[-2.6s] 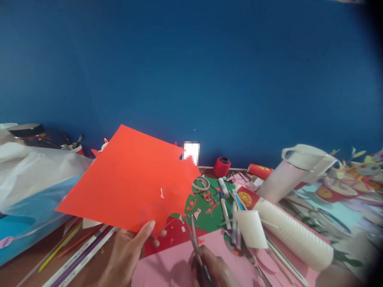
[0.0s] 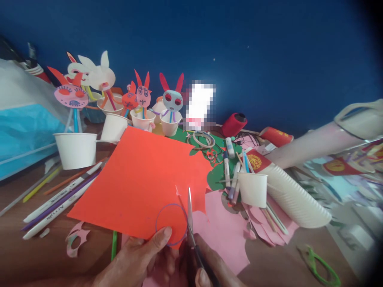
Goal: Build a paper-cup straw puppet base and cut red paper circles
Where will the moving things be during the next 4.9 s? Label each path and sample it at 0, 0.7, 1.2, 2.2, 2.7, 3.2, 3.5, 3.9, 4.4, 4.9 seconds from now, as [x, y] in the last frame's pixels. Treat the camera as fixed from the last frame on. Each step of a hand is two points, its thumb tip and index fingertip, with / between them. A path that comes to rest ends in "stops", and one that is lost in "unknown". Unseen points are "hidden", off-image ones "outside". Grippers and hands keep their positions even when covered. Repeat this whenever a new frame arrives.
red-orange paper sheet with a drawn circle: hidden hidden hidden [145, 184] [146, 186] [146, 185] [147, 185] [145, 190] [143, 191] [148, 191]
black-handled scissors: [193, 239] [192, 240] [191, 240] [192, 241] [193, 244] [193, 243] [195, 244] [197, 252] [196, 252] [203, 248]
right hand: [199, 278]/[180, 241] [197, 277]/[182, 265] [197, 280]/[182, 261] [200, 285]/[192, 271] outside/[188, 257] [200, 279]/[198, 270] outside/[207, 273] outside/[198, 277] outside/[200, 278] outside/[201, 252]

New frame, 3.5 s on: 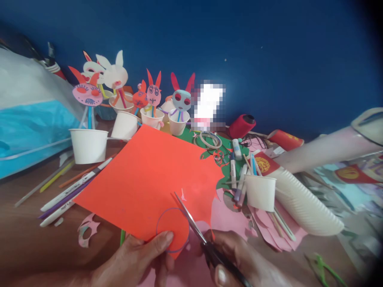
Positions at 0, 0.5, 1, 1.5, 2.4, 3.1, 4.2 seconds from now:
black-handled scissors: [205, 242] [205, 250] [204, 250] [210, 247] stops
left hand: [173, 228]/[172, 257] [170, 235]/[170, 264] [167, 237]/[167, 269] [172, 241]/[167, 277] [169, 240]/[168, 270] [171, 237]/[168, 269] [172, 245]/[166, 282]
right hand: [213, 286]/[215, 272] outside/[205, 275] outside/[207, 276] outside/[207, 251] [222, 286]/[215, 257] [221, 280]/[219, 249] outside/[198, 251]

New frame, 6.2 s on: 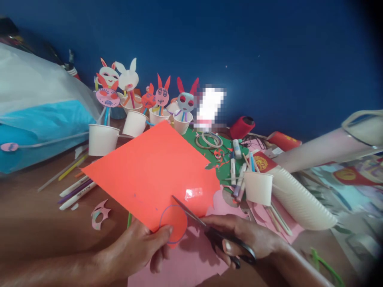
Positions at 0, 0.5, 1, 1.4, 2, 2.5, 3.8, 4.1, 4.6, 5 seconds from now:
red-orange paper sheet with a drawn circle: [159, 174] [169, 175] [169, 172] [168, 172] [170, 173] [172, 173] [175, 181] [181, 182] stops
black-handled scissors: [208, 228] [212, 234] [211, 233] [210, 232] [210, 232] [208, 235] [206, 240] stops
left hand: [175, 226]/[167, 248] [177, 231]/[169, 257] [176, 230]/[167, 262] [175, 231]/[168, 261] [176, 231]/[171, 253] [178, 234]/[167, 259] [176, 216]/[167, 252] [179, 220]/[165, 261] [175, 220]/[168, 264] [173, 220]/[169, 261]
right hand: [226, 251]/[197, 229] [234, 265]/[203, 242] [233, 263]/[202, 241] [228, 262]/[202, 240] [225, 260]/[201, 240] [225, 266]/[198, 241] [218, 271]/[202, 250] [230, 273]/[210, 261] [233, 277]/[206, 256] [225, 276]/[203, 253]

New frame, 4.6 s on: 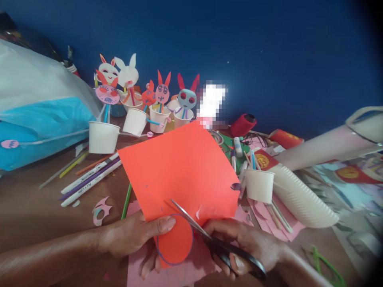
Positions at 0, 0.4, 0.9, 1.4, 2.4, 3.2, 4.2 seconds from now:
red-orange paper sheet with a drawn circle: [180, 179] [179, 179] [179, 178] [177, 179] [179, 183] [181, 182] [194, 170]
black-handled scissors: [211, 239] [209, 238] [209, 238] [203, 238] [200, 240] [202, 242] [204, 225]
left hand: [176, 217]/[169, 260] [174, 217]/[170, 257] [174, 217]/[165, 258] [176, 217]/[162, 259] [173, 225]/[176, 245] [174, 225]/[159, 269] [178, 240]/[175, 242]
right hand: [234, 273]/[207, 252] [226, 272]/[204, 250] [226, 270]/[202, 248] [216, 267]/[200, 252] [223, 276]/[196, 254] [219, 278]/[196, 253] [221, 256]/[195, 231]

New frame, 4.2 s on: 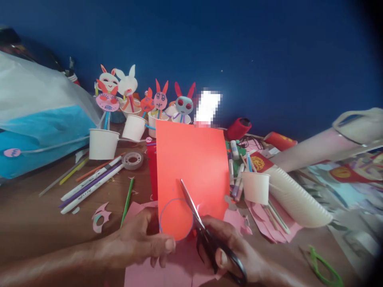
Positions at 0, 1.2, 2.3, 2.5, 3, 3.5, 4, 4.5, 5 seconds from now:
red-orange paper sheet with a drawn circle: [191, 174] [198, 179] [201, 190] [197, 188] [197, 189] [196, 187] [197, 183] stops
black-handled scissors: [202, 228] [199, 225] [194, 233] [196, 231] [195, 230] [194, 228] [194, 223] stops
left hand: [178, 243]/[175, 246] [177, 247]/[183, 231] [174, 202]/[171, 213] [178, 205]/[175, 220] [177, 208]/[175, 228] [177, 206]/[174, 221] [176, 200]/[174, 217] [176, 201]/[172, 217] [175, 202]/[169, 219]
right hand: [219, 257]/[194, 234] [220, 248]/[189, 231] [212, 261]/[185, 245] [213, 260]/[186, 242] [210, 258]/[185, 238] [209, 256]/[188, 243] [206, 247]/[185, 227] [206, 246]/[185, 234] [206, 245]/[187, 235]

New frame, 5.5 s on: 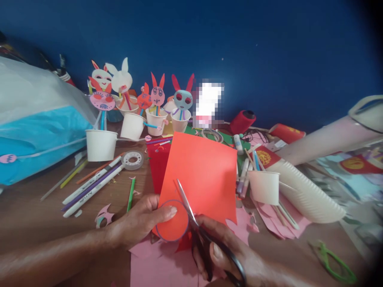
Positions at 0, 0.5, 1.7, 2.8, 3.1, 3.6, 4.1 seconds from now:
red-orange paper sheet with a drawn circle: [199, 183] [200, 182] [205, 185] [203, 183] [203, 183] [196, 191] hidden
black-handled scissors: [197, 226] [197, 228] [200, 231] [205, 214] [199, 225] [177, 208] [178, 201]
right hand: [213, 251]/[192, 241] [211, 252]/[193, 240] [211, 255]/[195, 242] [219, 232]/[195, 220] [219, 252]/[193, 243] [188, 221]/[173, 222] [185, 213]/[173, 213]

